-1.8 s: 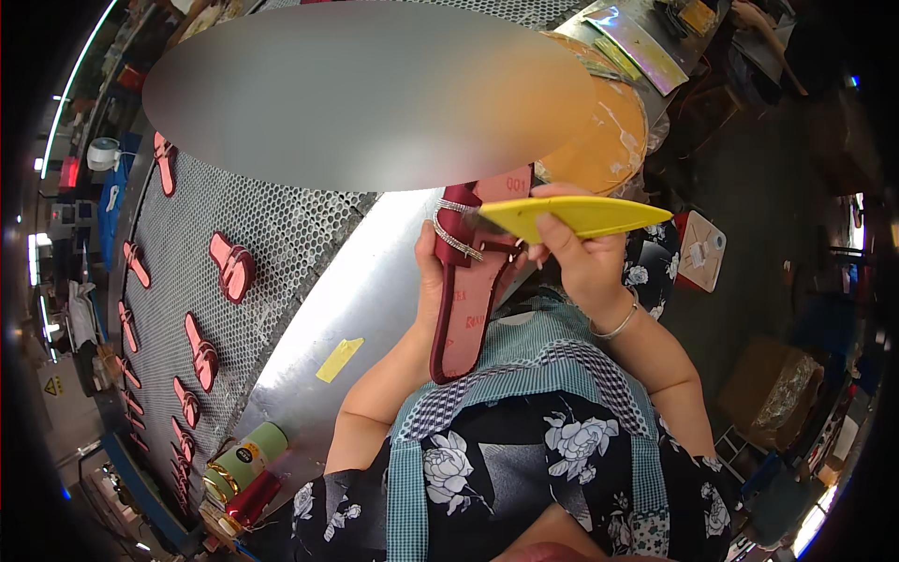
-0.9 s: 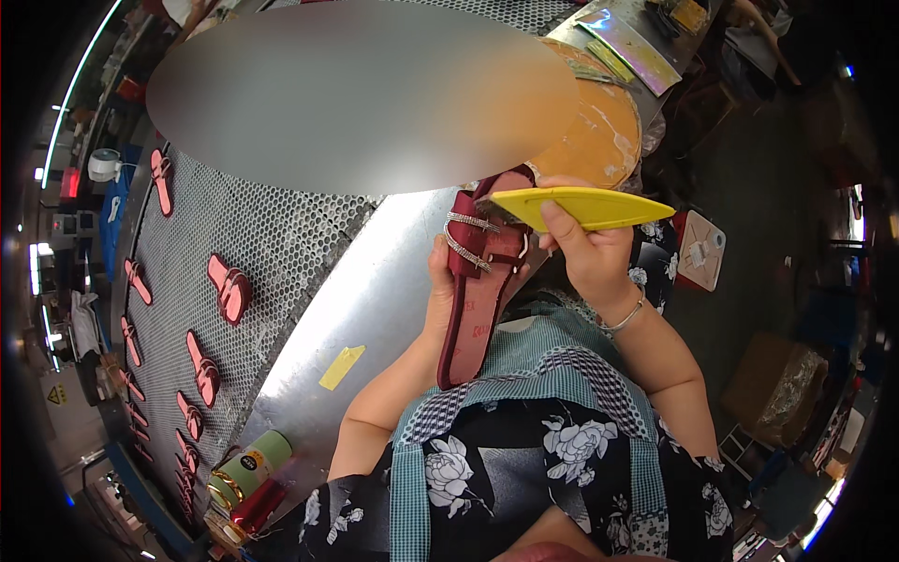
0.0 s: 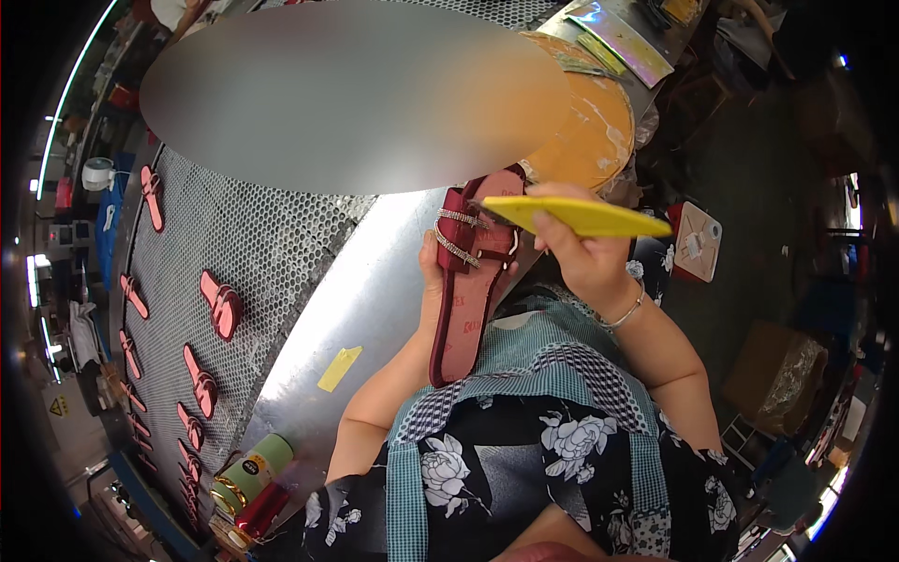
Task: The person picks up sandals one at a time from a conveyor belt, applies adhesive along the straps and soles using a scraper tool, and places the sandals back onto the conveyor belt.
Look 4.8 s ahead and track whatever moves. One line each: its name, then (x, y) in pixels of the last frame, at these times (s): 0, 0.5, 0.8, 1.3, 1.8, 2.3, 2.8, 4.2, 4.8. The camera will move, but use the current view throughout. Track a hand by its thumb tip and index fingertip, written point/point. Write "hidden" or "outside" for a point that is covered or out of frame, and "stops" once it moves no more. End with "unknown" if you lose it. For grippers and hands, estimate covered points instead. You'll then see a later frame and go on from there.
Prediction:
yellow scraper tool: (576, 216) (560, 300) (569, 289) (615, 168) (586, 134) (611, 195) (603, 244) (578, 251) (596, 197)
burgundy sandal with rhinestone straps: (472, 274) (475, 270) (474, 266) (339, 190) (344, 221) (472, 228) (485, 226) (479, 230) (249, 249)
left hand: (418, 229)/(483, 216) (425, 216)/(500, 201) (421, 216)/(496, 202) (368, 197)/(408, 182) (304, 213)/(331, 192) (434, 185)/(465, 188) (458, 175)/(486, 174) (438, 184)/(476, 182) (237, 257)/(247, 252)
right hand: (541, 212)/(534, 184) (529, 289)/(515, 268) (531, 279)/(524, 258) (579, 174)/(574, 156) (566, 154)/(564, 162) (579, 197)/(569, 172) (560, 245)/(559, 219) (539, 244)/(534, 228) (568, 204)/(561, 183)

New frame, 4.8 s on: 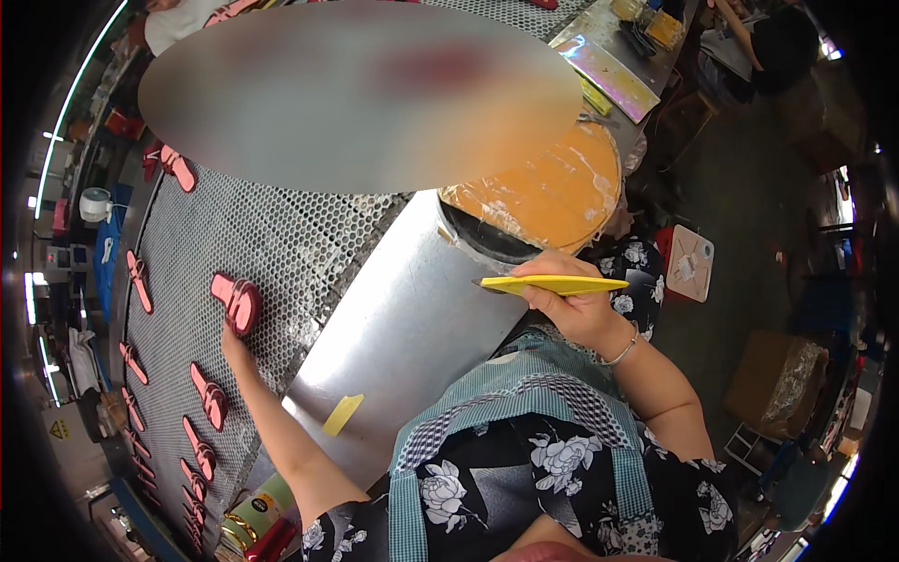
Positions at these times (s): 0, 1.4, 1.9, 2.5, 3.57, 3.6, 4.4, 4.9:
yellow scraper tool: (553, 284) (379, 412) (313, 519) (298, 542) (308, 539) (308, 544) (318, 490) (331, 494)
burgundy sandal with rhinestone straps: (236, 302) (202, 472) stops
burgundy sandal with rhinestone straps: hidden (290, 469) (240, 556) outside (265, 559) (266, 558) (226, 519) (243, 538)
left hand: (225, 321)/(234, 315) (322, 431)/(293, 407) (241, 514)/(253, 489) (261, 516)/(288, 511) (268, 501)/(302, 490) (268, 500)/(302, 489) (225, 478)/(228, 465) (246, 474)/(257, 467)
right hand: (526, 293)/(518, 274) (376, 415)/(374, 402) (304, 519)/(307, 511) (288, 537)/(283, 529) (298, 531)/(290, 527) (297, 533)/(289, 531) (315, 495)/(317, 485) (321, 494)/(323, 484)

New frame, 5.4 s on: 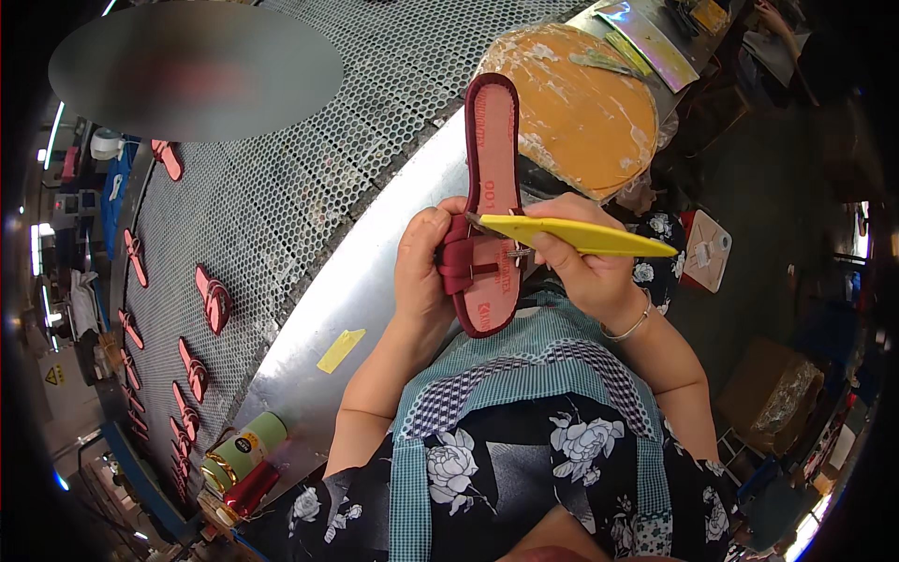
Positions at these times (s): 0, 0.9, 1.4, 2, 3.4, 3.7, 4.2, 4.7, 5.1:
yellow scraper tool: (576, 236) (635, 172) (517, 311) (532, 290) (622, 176) (632, 177) (643, 144) (606, 121) (641, 149)
burgundy sandal with rhinestone straps: (486, 211) (549, 166) (461, 216) (466, 219) (235, 231) stops
burgundy sandal with rhinestone straps: hidden hidden hidden hidden outside outside (402, 84) (434, 188) (462, 172)
left hand: (440, 210)/(462, 225) (503, 164)/(525, 180) (421, 213)/(446, 209) (424, 219)/(453, 215) (392, 62)/(382, 46) outside (395, 89)/(376, 80) (453, 217)/(409, 177) (386, 151)/(447, 133)
right hand: (537, 237)/(530, 210) (604, 172)/(592, 152) (490, 306)/(473, 290) (507, 280)/(488, 262) (593, 183)/(584, 159) (605, 183)/(596, 161) (622, 148)/(614, 137) (594, 139)/(594, 134) (620, 149)/(612, 140)

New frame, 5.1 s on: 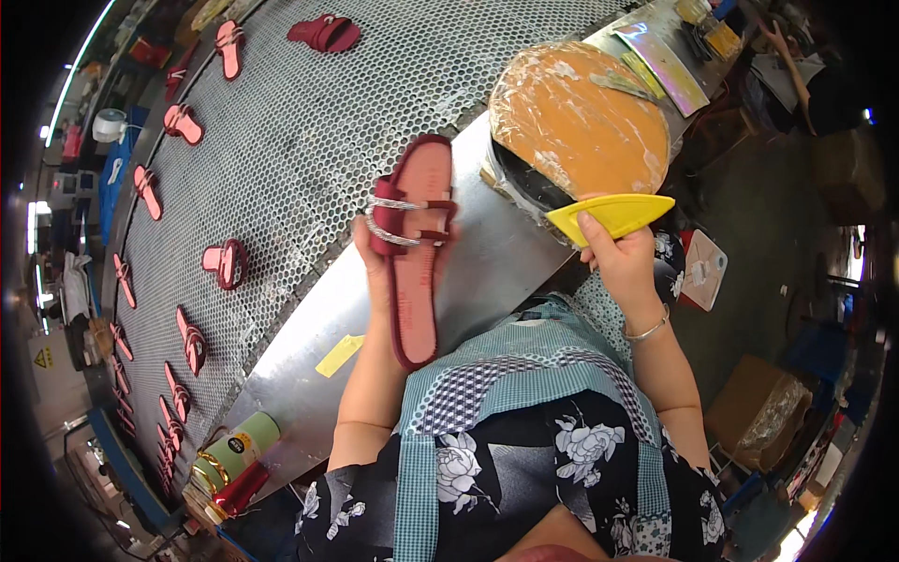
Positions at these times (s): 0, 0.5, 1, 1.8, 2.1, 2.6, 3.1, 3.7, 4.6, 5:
yellow scraper tool: (610, 216) (608, 208) (592, 272) (616, 262) (626, 248) (661, 201) (668, 124) (668, 117) (694, 173) (700, 120)
burgundy sandal with rhinestone straps: (414, 246) (505, 253) (519, 237) (533, 220) (540, 208) (561, 199) (436, 92) (473, 123) (598, 125) (610, 124)
left hand: (346, 216)/(412, 189) (448, 200)/(529, 195) (466, 187)/(539, 191) (475, 170)/(552, 165) (485, 154)/(553, 155) (516, 145)/(577, 161) (436, 131)/(461, 127) (419, 120)/(448, 118) (565, 114)/(582, 122) (574, 108)/(593, 120)
right hand: (586, 217)/(580, 204) (576, 206)/(573, 180) (554, 268)/(560, 245) (583, 256)/(581, 230) (597, 241)/(593, 216) (626, 185)/(630, 157) (653, 126)/(647, 116) (655, 119)/(647, 131) (662, 172)/(665, 147) (680, 118)/(668, 103)

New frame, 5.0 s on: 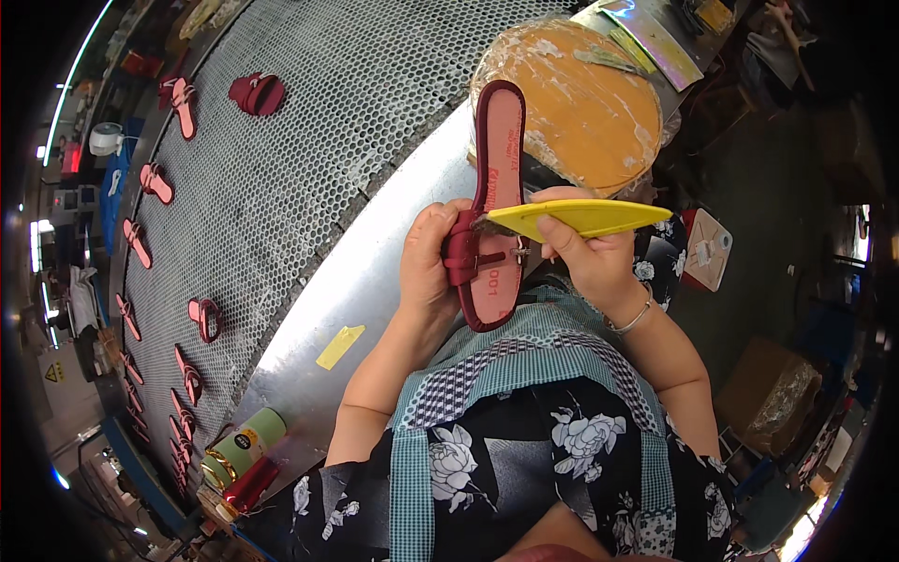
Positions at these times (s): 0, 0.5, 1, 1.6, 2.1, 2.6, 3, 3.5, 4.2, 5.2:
yellow scraper tool: (577, 219) (568, 293) (587, 256) (613, 188) (628, 170) (648, 150) (672, 139) (681, 128) (691, 113) (700, 98)
burgundy sandal with rhinestone straps: (492, 208) (488, 191) (499, 184) (487, 166) (245, 223) (255, 182) stops
left hand: (438, 208)/(471, 207) (449, 188)/(472, 188) (458, 178)/(485, 177) (443, 160)/(469, 157) (216, 244)/(227, 239) (473, 77)/(799, 266) unknown
right hand: (544, 223)/(533, 202) (536, 288)/(522, 273) (551, 249)/(542, 230) (579, 190)/(578, 165) (600, 174)/(596, 154) (623, 151)/(615, 134) (647, 139)/(642, 119) (657, 129)/(651, 110) (669, 113)/(663, 95) (681, 96)/(675, 82)

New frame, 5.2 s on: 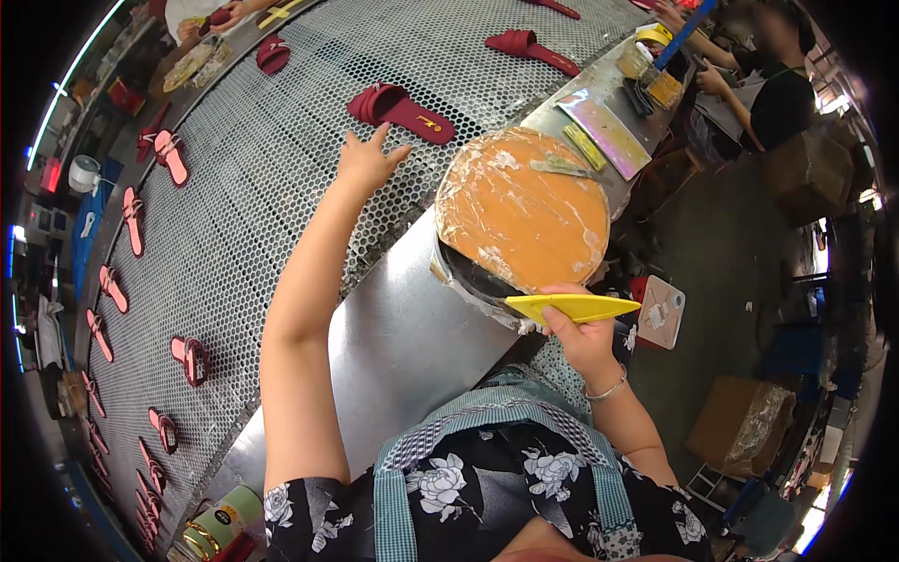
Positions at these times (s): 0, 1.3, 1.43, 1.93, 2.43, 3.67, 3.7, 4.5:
yellow scraper tool: (572, 308) (572, 260) (579, 272) (572, 277) (553, 328) (573, 298) (567, 313) (542, 355)
burgundy sandal with rhinestone straps: (400, 112) (389, 314) (420, 323) (485, 332) (488, 315) (480, 331) (480, 332) (472, 334)
left hand: (408, 148)/(383, 125) (373, 321)/(373, 273) (361, 284)/(413, 256) (436, 285)/(500, 270) (439, 274)/(495, 260) (436, 288)/(489, 273) (436, 289)/(488, 274) (422, 294)/(480, 276)
right hand: (546, 311)/(545, 291) (551, 267)/(546, 260) (556, 275)/(550, 265) (540, 282)/(535, 262) (524, 327)/(520, 310) (538, 288)/(538, 271) (534, 301)/(536, 287) (519, 344)/(509, 328)

